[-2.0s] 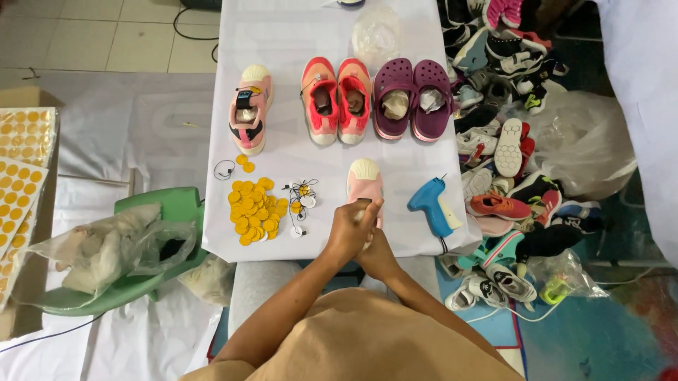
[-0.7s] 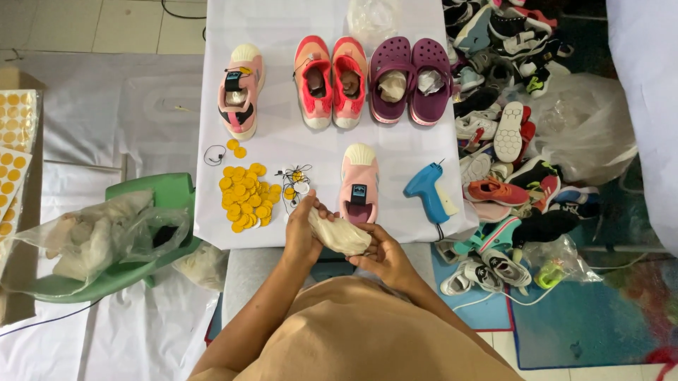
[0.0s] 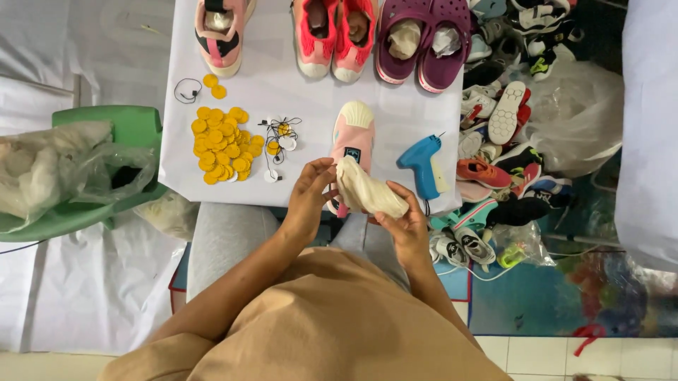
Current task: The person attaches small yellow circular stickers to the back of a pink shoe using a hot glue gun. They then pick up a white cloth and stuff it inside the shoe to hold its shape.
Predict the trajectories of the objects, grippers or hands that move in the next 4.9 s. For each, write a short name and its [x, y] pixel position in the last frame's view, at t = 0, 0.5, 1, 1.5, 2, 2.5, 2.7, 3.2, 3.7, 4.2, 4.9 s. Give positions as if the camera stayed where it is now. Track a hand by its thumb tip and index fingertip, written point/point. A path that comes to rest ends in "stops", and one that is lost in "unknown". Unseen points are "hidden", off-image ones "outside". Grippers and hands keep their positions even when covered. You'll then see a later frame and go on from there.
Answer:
white cloth stuffing wad: [369, 190] [376, 200] [372, 210] [363, 212] [366, 204] [356, 194] [350, 189] [339, 188] [340, 187] stops
left hand: [333, 171]/[334, 160] [341, 198]/[354, 168] [343, 206]/[358, 172] [355, 222]/[345, 155] [365, 193]/[352, 159] [336, 182]/[334, 169] [333, 186]/[335, 171] [338, 198]/[341, 171] [330, 183]/[338, 173] [333, 203]/[332, 168] [336, 204]/[333, 166]
right hand: [372, 214]/[387, 183] [377, 214]/[384, 190] [372, 224]/[378, 202] [351, 244]/[371, 213] [366, 228]/[383, 202] [357, 207]/[372, 194] [350, 199]/[370, 190] [338, 201]/[355, 179] [343, 201]/[352, 178] [342, 196]/[351, 181] [355, 195]/[349, 173]

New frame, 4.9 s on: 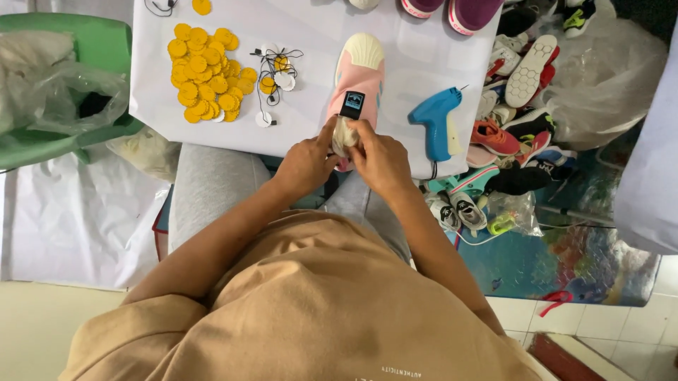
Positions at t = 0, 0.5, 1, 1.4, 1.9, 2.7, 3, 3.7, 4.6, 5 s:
pink slip-on shoe with cream toe: [355, 97] [350, 95] [347, 98] [333, 98] [323, 88] [307, 78] [273, 29] stops
white cloth stuffing wad: [343, 135] [344, 131] [343, 137] hidden hidden [269, 60] stops
black string tag loop: [160, 5] [160, 5] [160, 5] [160, 5] [160, 5] [160, 5] outside hidden [272, 104] [277, 102]
left hand: [333, 161]/[333, 117] [332, 165]/[340, 128] [336, 164]/[344, 136] [343, 160]/[347, 133] [312, 149]/[318, 125] [204, 51]/[212, 54] outside/[167, 2] [248, 118]/[255, 114] [241, 103]/[231, 86] [258, 70]/[252, 56]
right hand: [356, 152]/[352, 127] [352, 139]/[349, 121] [352, 167]/[350, 139] [345, 164]/[346, 133] [343, 159]/[355, 124] [329, 161]/[342, 134] [290, 155]/[300, 125] [248, 133]/[224, 77] [277, 114]/[272, 110] [281, 111]/[275, 109]

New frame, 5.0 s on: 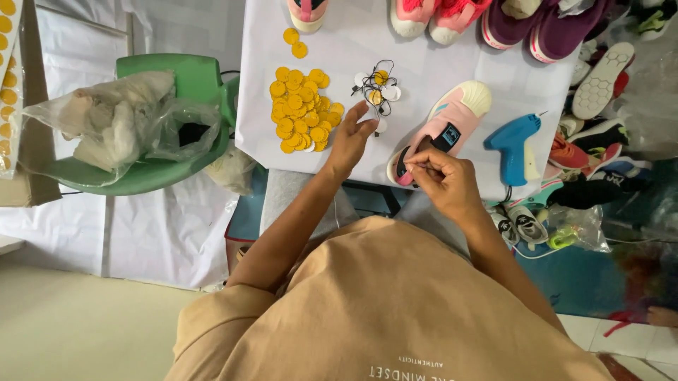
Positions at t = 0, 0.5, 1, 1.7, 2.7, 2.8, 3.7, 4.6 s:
black string tag loop: [410, 163] [398, 162] [394, 167] [397, 168] [396, 170] stops
small yellow round tag: hidden hidden hidden hidden hidden hidden [330, 146] [339, 128]
left hand: [375, 121]/[365, 104] [385, 164]/[390, 161] [388, 169]/[390, 162] [395, 172]/[393, 166] [316, 119]/[318, 105] [317, 123]/[318, 113] [325, 147]/[327, 144] [334, 126]/[337, 123]
right hand: [412, 170]/[407, 168] [408, 171]/[402, 166] [404, 172]/[396, 169] [404, 169]/[399, 163] [399, 174]/[399, 170] [400, 174]/[398, 171] [398, 176]/[395, 173] [398, 178]/[394, 176]

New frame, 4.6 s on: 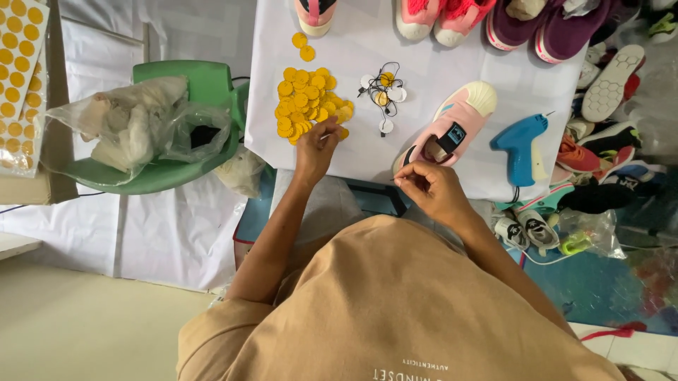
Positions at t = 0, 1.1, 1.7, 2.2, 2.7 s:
black string tag loop: [396, 179] [405, 166] [409, 172] [417, 178] [426, 188]
small yellow round tag: [342, 133] [406, 161] [407, 174] [418, 185] [427, 201]
left hand: [337, 132]/[340, 129] [397, 168]/[398, 164] [405, 175]/[409, 177] [409, 185]/[412, 177] [422, 195]/[423, 193]
right hand: [400, 182]/[396, 180] [407, 164]/[410, 165] [415, 173]/[415, 173] [424, 184]/[424, 182] [431, 193]/[430, 190]

